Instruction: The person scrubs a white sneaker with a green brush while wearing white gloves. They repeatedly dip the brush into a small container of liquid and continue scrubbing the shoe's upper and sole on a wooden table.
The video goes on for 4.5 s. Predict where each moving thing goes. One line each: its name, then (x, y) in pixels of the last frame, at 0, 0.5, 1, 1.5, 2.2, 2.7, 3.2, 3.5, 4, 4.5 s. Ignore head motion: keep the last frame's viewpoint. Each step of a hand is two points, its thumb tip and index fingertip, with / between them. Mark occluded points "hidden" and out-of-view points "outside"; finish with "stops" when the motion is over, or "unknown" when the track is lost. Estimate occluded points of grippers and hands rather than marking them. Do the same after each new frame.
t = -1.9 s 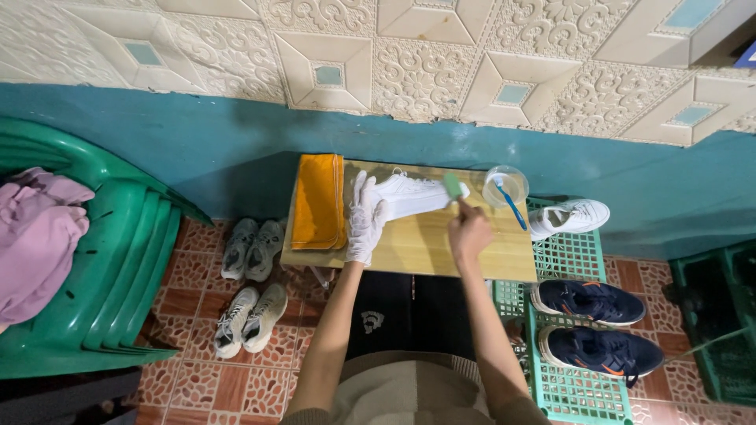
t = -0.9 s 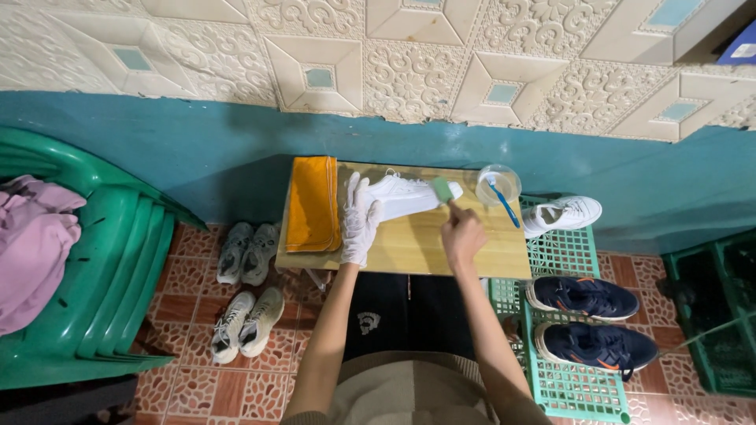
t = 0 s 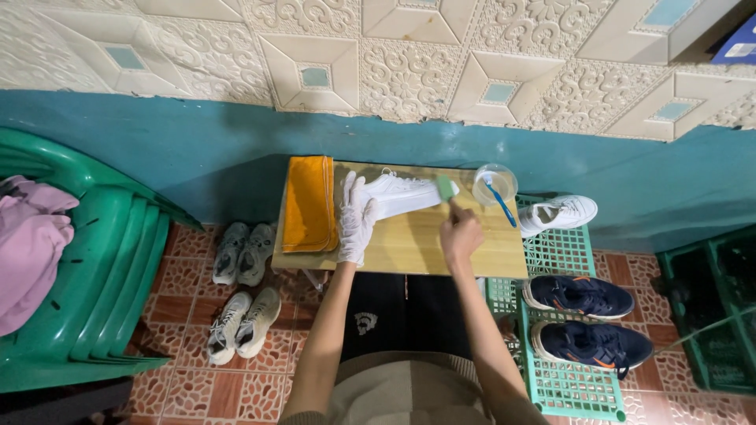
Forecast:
green scrub brush: (446, 192) (442, 192) (394, 201) (393, 194) (368, 201) (370, 201) (368, 204) (380, 202) (382, 198) (377, 195)
left hand: (373, 201)/(363, 177) (371, 200)/(362, 176) (377, 206)/(348, 174) (386, 211)/(339, 179) (379, 198)/(357, 176) (355, 187)/(364, 186) (336, 192)/(365, 179) (336, 182)/(378, 176) (357, 191)/(359, 185) (393, 208)/(349, 177)
right hand: (450, 214)/(448, 203) (447, 219)/(444, 205) (409, 224)/(400, 210) (425, 200)/(405, 196) (384, 204)/(378, 203) (386, 203)/(381, 202) (378, 209)/(377, 202) (391, 205)/(391, 199) (392, 199)/(393, 193) (386, 199)/(388, 196)

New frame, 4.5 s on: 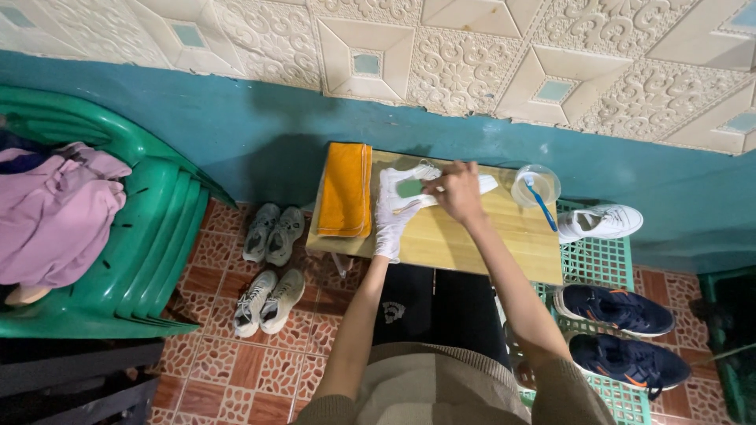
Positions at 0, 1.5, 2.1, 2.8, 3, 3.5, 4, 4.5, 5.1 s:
green scrub brush: (415, 188) (398, 186) (422, 180) (443, 181) (453, 172) (465, 176) (482, 180) (491, 180) (498, 176)
left hand: (428, 202)/(386, 168) (403, 182)/(395, 172) (424, 199)/(386, 172) (426, 202)/(390, 168) (430, 201)/(398, 168) (429, 195)/(423, 175) (421, 198)/(429, 177) (462, 195)/(464, 174) (426, 204)/(426, 173)
right hand: (423, 192)/(425, 190) (407, 189)/(409, 186) (433, 188)/(433, 183) (452, 188)/(453, 181) (461, 177)/(463, 171) (474, 184)/(476, 177) (491, 190)/(492, 185) (497, 189)/(503, 186) (506, 186)/(510, 183)

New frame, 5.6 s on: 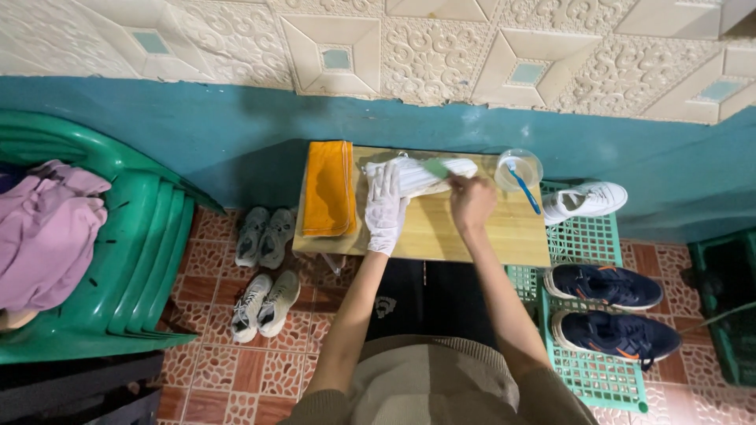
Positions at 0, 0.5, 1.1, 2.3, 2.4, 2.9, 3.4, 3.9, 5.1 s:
green scrub brush: (441, 171) (431, 173) (437, 172) (476, 168) (460, 172) (479, 165) (425, 174) (425, 173) (466, 168)
right hand: (450, 183)/(450, 180) (441, 185)/(440, 180) (445, 184)/(444, 183) (477, 180)/(479, 178) (463, 185)/(465, 184) (482, 176)/(485, 172) (434, 187)/(433, 184) (432, 187)/(430, 184) (469, 182)/(471, 178)

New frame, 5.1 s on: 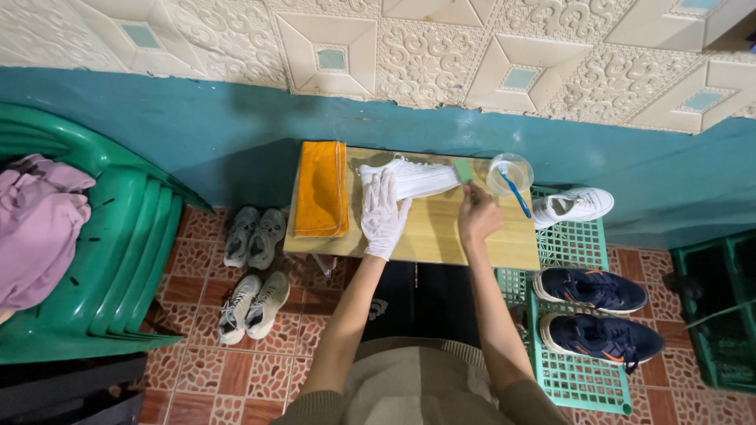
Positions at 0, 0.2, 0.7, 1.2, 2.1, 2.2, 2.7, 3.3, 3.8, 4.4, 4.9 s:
green scrub brush: (464, 175) (425, 187) (467, 176) (439, 185) (442, 179) (457, 174) (475, 174) (487, 174) (477, 161) (470, 174) (470, 171)
left hand: (411, 196)/(392, 173) (413, 195)/(391, 174) (413, 196)/(396, 175) (413, 197)/(396, 173) (413, 196)/(396, 173) (412, 196)/(396, 173) (452, 198)/(441, 168) (475, 193)/(472, 158) (476, 193)/(474, 171) (448, 209)/(450, 171) (417, 207)/(408, 167)
right hand: (467, 189)/(469, 184) (433, 202)/(435, 197) (468, 190)/(472, 187) (444, 201)/(447, 196) (445, 192)/(446, 189) (461, 185)/(461, 184) (477, 186)/(478, 183) (487, 189)/(491, 184) (478, 175)/(483, 169) (471, 185)/(474, 180) (472, 184)/(475, 179)

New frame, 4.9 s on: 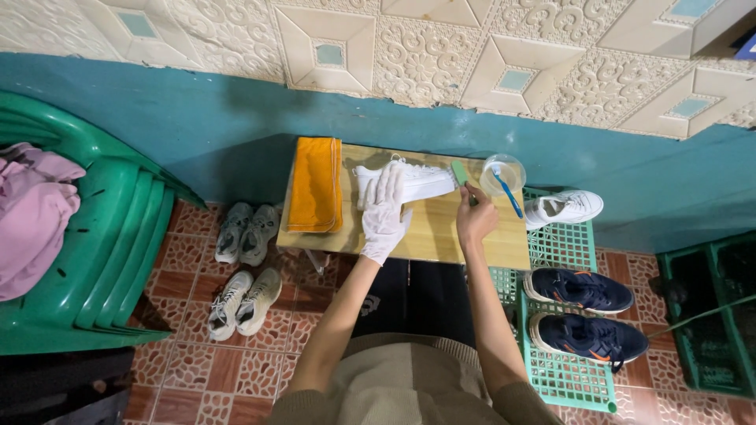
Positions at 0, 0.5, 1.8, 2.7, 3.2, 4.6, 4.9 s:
white sneaker: (404, 184) (409, 185) (409, 183) (396, 182) (392, 174) (415, 171) (395, 180)
green scrub brush: (461, 176) (429, 182) (443, 178) (466, 188) (467, 190) (473, 192) (475, 183)
left hand: (407, 211)/(399, 171) (411, 211)/(381, 175) (403, 207)/(376, 175) (451, 212)/(445, 172) (454, 168)/(446, 157) (398, 160)/(387, 135) (372, 178)/(352, 155)
right hand: (463, 189)/(466, 184) (432, 197)/(434, 192) (446, 191)/(446, 188) (465, 201)/(472, 195) (466, 202)/(474, 196) (474, 205)/(478, 198) (477, 197)/(480, 189)

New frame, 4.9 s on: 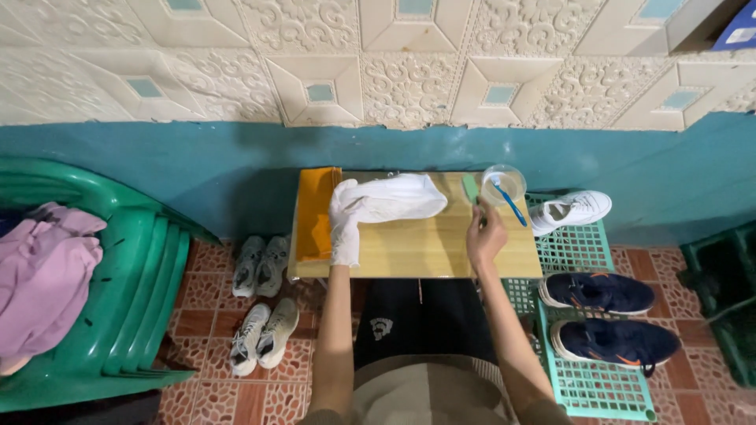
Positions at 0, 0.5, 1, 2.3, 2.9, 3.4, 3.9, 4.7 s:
white sneaker: (393, 198) (411, 204) (412, 205) (409, 205) (410, 204) stops
green scrub brush: (472, 192) (509, 185) (512, 186) (452, 199) (457, 195) (451, 196) (440, 194) (413, 201)
left hand: (371, 199)/(349, 179) (388, 209)/(375, 190) (391, 206)/(377, 190) (414, 211)/(391, 189) (415, 217)/(395, 193) (402, 213)/(395, 193) stops
right hand: (476, 206)/(478, 198) (525, 191)/(520, 189) (530, 195)/(523, 193) (461, 213)/(456, 209) (463, 208)/(459, 204) (456, 214)/(454, 204) (447, 211)/(443, 201) (421, 220)/(415, 210)

